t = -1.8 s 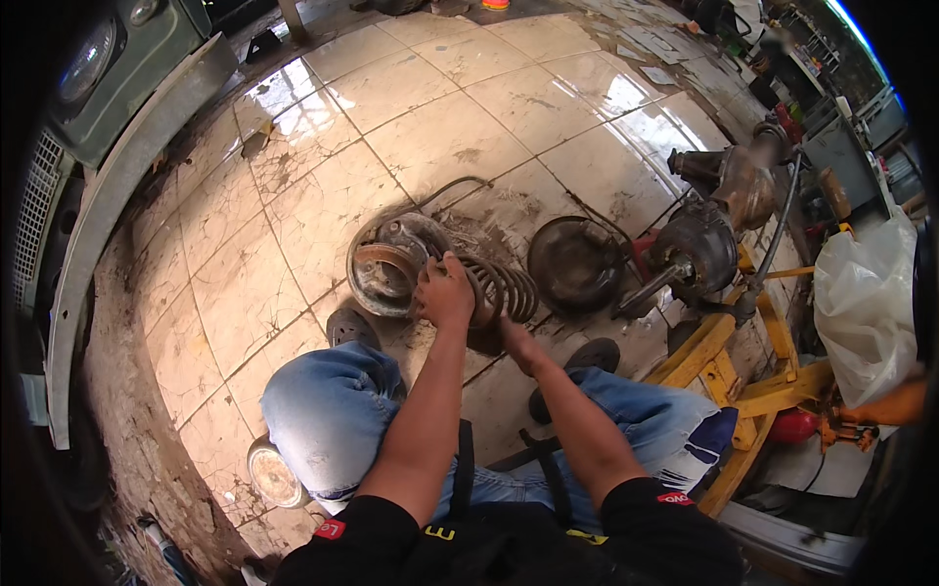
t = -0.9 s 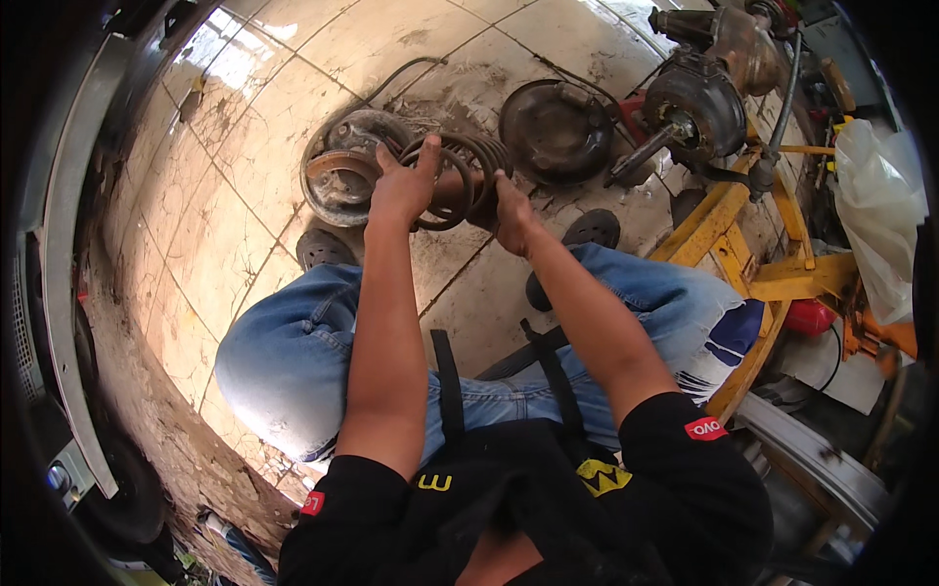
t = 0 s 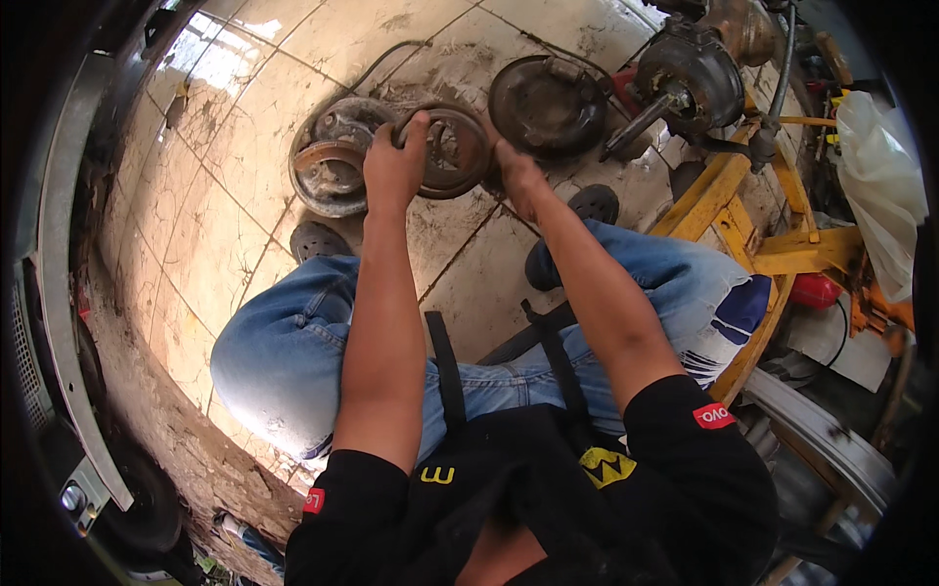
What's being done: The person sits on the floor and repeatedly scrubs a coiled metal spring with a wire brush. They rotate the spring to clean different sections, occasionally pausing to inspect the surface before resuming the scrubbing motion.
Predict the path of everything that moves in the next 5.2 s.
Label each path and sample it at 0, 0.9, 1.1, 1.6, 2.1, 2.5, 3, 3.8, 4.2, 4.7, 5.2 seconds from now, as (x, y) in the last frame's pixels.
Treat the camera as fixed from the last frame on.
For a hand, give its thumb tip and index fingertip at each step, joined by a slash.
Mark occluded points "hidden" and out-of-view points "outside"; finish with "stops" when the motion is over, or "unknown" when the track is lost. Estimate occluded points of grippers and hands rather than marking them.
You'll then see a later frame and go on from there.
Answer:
rusty metal coil spring: (446, 151) (394, 161) (403, 161) (410, 165) (419, 171) (426, 159) (434, 162) (446, 156) (446, 155) (443, 155) (441, 170)
brown sandpaper sheet: (469, 152) (421, 163) (501, 128) (461, 144) (464, 135) (479, 155) (475, 165) (479, 167) (472, 166) (470, 166) (473, 147)
left hand: (423, 116)/(386, 127) (339, 137)/(359, 168) (343, 138)/(358, 164) (379, 131)/(375, 141) (392, 136)/(381, 142) (400, 119)/(387, 129) (420, 120)/(406, 131) (426, 116)/(409, 127) (421, 118)/(402, 130) (415, 117)/(401, 131) (433, 131)/(417, 130)
right hand: (497, 140)/(491, 156) (444, 128)/(415, 145) (534, 110)/(506, 117) (474, 104)/(431, 126) (490, 109)/(447, 130) (493, 184)/(473, 131) (520, 189)/(475, 165) (493, 196)/(468, 181) (482, 197)/(463, 176) (491, 194)/(459, 174) (512, 175)/(474, 150)

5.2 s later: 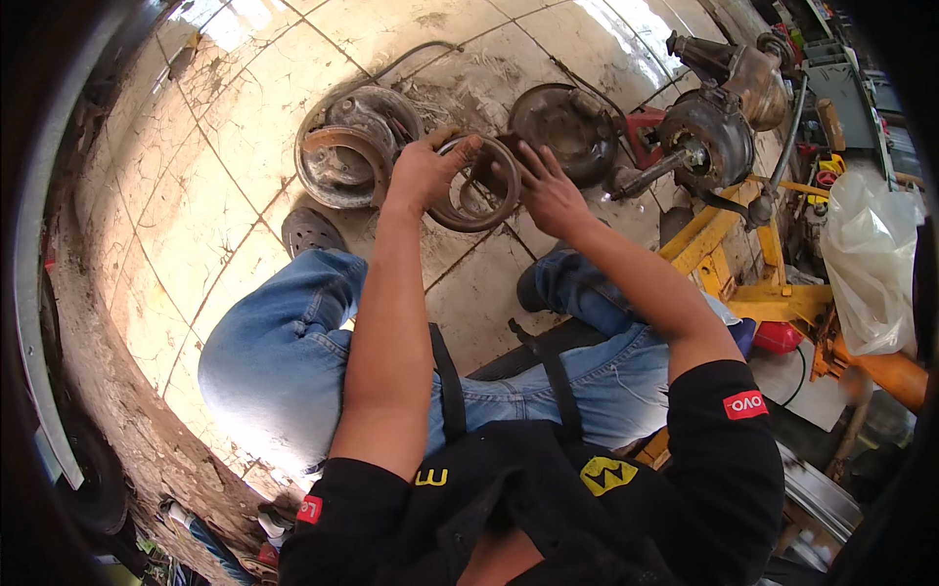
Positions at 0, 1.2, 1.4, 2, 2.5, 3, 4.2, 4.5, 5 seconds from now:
rusty metal coil spring: (472, 182) (450, 169) (453, 169) (455, 165) (470, 185) (461, 177) (464, 181) (475, 179) (492, 169)
brown sandpaper sheet: (499, 164) (489, 194) (526, 187) (481, 202) (509, 201) (509, 174) (489, 109) (461, 118) (461, 124)
left hand: (478, 142)/(453, 136) (421, 122)/(418, 140) (410, 124)/(403, 147) (428, 120)/(412, 135) (475, 143)/(448, 142) (444, 136)/(422, 143) (393, 155)/(422, 163) (432, 162)/(450, 162) (453, 161)/(465, 159)
right hand: (531, 199)/(500, 167) (502, 215)/(475, 192) (537, 210)/(526, 186) (510, 153)/(475, 165) (543, 164)/(494, 171) (535, 155)/(494, 153) (497, 129)/(495, 116) (475, 149)/(471, 114) (509, 169)/(466, 144)

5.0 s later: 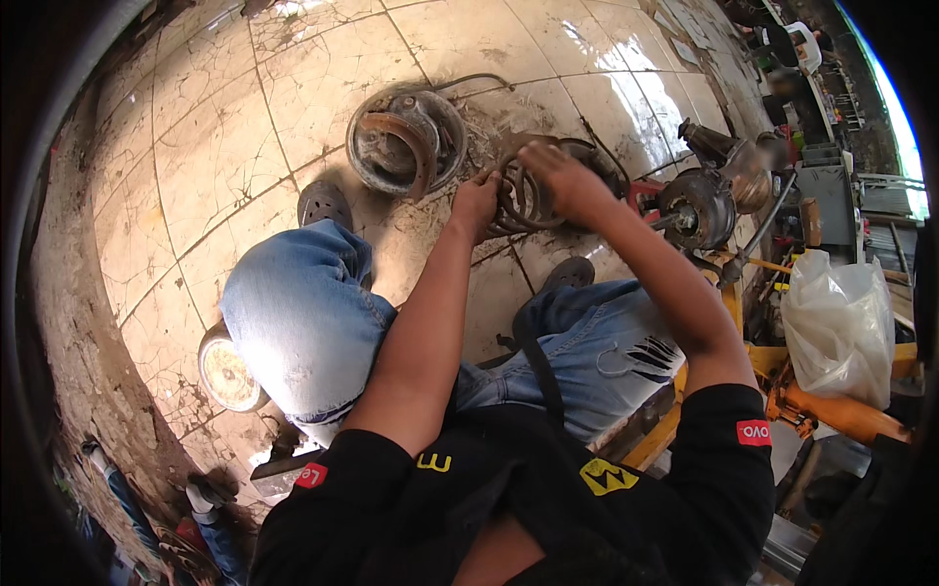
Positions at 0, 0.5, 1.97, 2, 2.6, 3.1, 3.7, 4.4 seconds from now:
brown sandpaper sheet: (516, 145) (545, 162) (545, 162) (545, 162) (531, 188) (531, 174) (547, 170) (546, 171)
left hand: (498, 174)/(506, 176) (489, 165)/(497, 169) (504, 192)/(502, 172) (504, 192)/(500, 172) (512, 192)/(510, 179) stops
right hand: (543, 193)/(516, 162) (562, 182)/(545, 150) (529, 205)/(528, 153) (526, 208)/(525, 154) (522, 192)/(531, 156) (522, 195)/(541, 157) (517, 213)/(533, 166) (522, 209)/(538, 163)

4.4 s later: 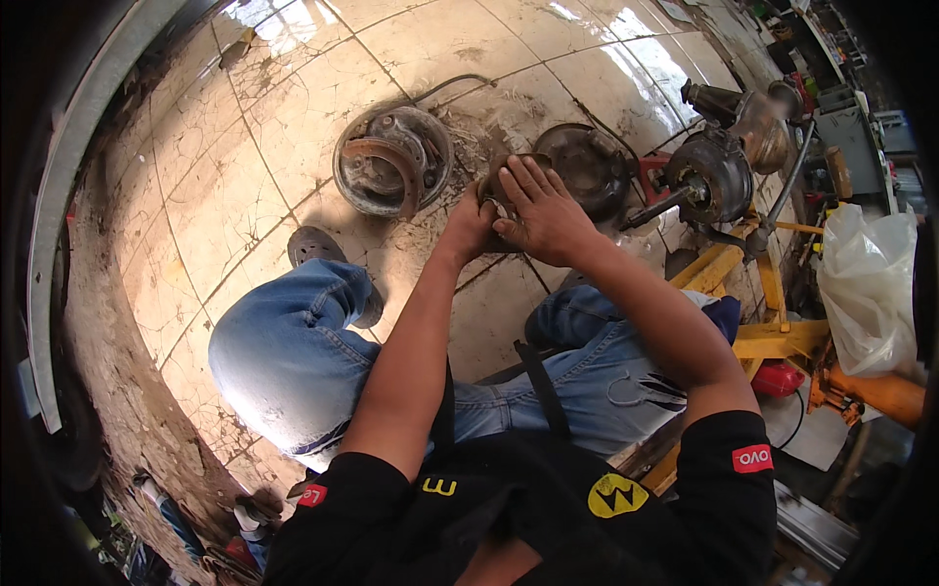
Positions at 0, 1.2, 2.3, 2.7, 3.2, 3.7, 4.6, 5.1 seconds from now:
rusty metal coil spring: (511, 202) (503, 204) (507, 212) stops
brown sandpaper sheet: (522, 166) (533, 164) (534, 193) (528, 192) (526, 189) (531, 197) (540, 209) (529, 201)
left hand: (492, 200)/(492, 179) (480, 197)/(483, 176) (491, 184)/(484, 176) (487, 182)/(490, 179) (477, 179)/(480, 179) (480, 180)/(484, 182) (481, 175)/(484, 180) (487, 176)/(492, 182)
right hand: (502, 211)/(514, 158) (537, 161)/(534, 182) (558, 146)/(525, 175) (559, 143)/(521, 170) (549, 164)/(528, 168) (546, 156)/(518, 173) (542, 168)/(527, 184) (528, 177)/(522, 174)

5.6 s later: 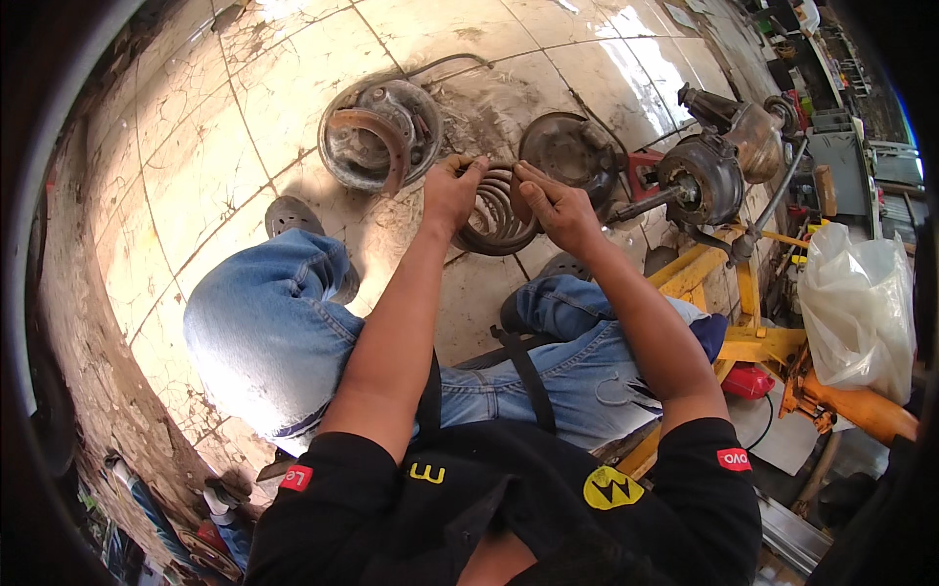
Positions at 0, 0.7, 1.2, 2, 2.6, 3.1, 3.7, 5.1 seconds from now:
right hand: (523, 185)/(521, 166) (530, 178)/(524, 170) (561, 152)/(520, 168) (540, 157)/(518, 181) (562, 140)/(528, 171) (547, 147)/(526, 184) (543, 173)/(542, 175) (519, 171)/(525, 165)

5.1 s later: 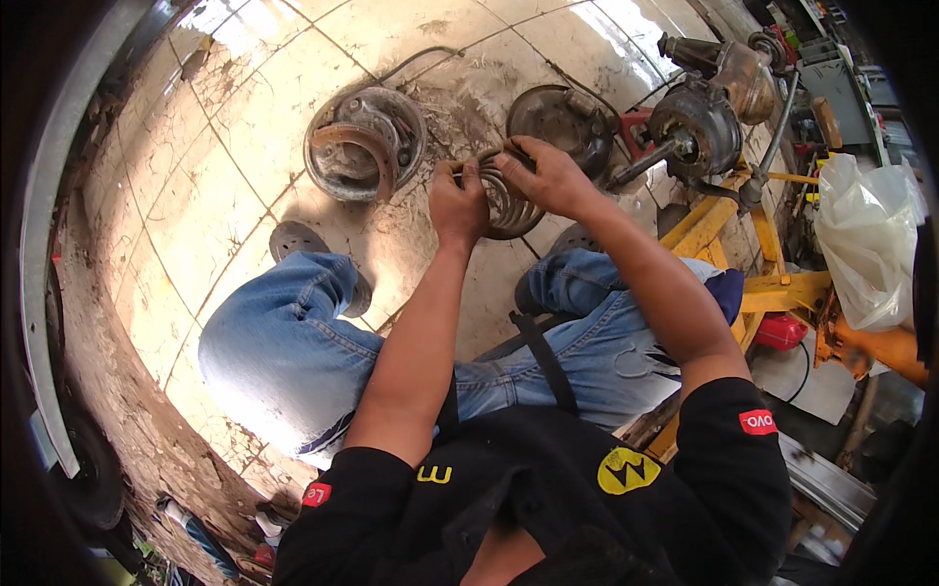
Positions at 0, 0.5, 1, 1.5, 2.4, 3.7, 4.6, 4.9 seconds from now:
brown sandpaper sheet: (514, 166) (529, 188) (530, 192) (528, 187) (536, 170) (509, 173) (500, 169) (496, 157)
left hand: (473, 159)/(464, 170) (478, 160)/(469, 170) (485, 159)/(478, 169) (484, 159)/(479, 169) (490, 158)/(482, 168) (473, 163)/(491, 173) (460, 165)/(481, 166) (459, 162)/(479, 170)
right hand: (503, 155)/(510, 147) (536, 118)/(524, 154) (540, 131)/(522, 164) (536, 129)/(515, 163) (552, 112)/(532, 154) (510, 135)/(518, 164) (489, 164)/(511, 154) (481, 186)/(501, 136)

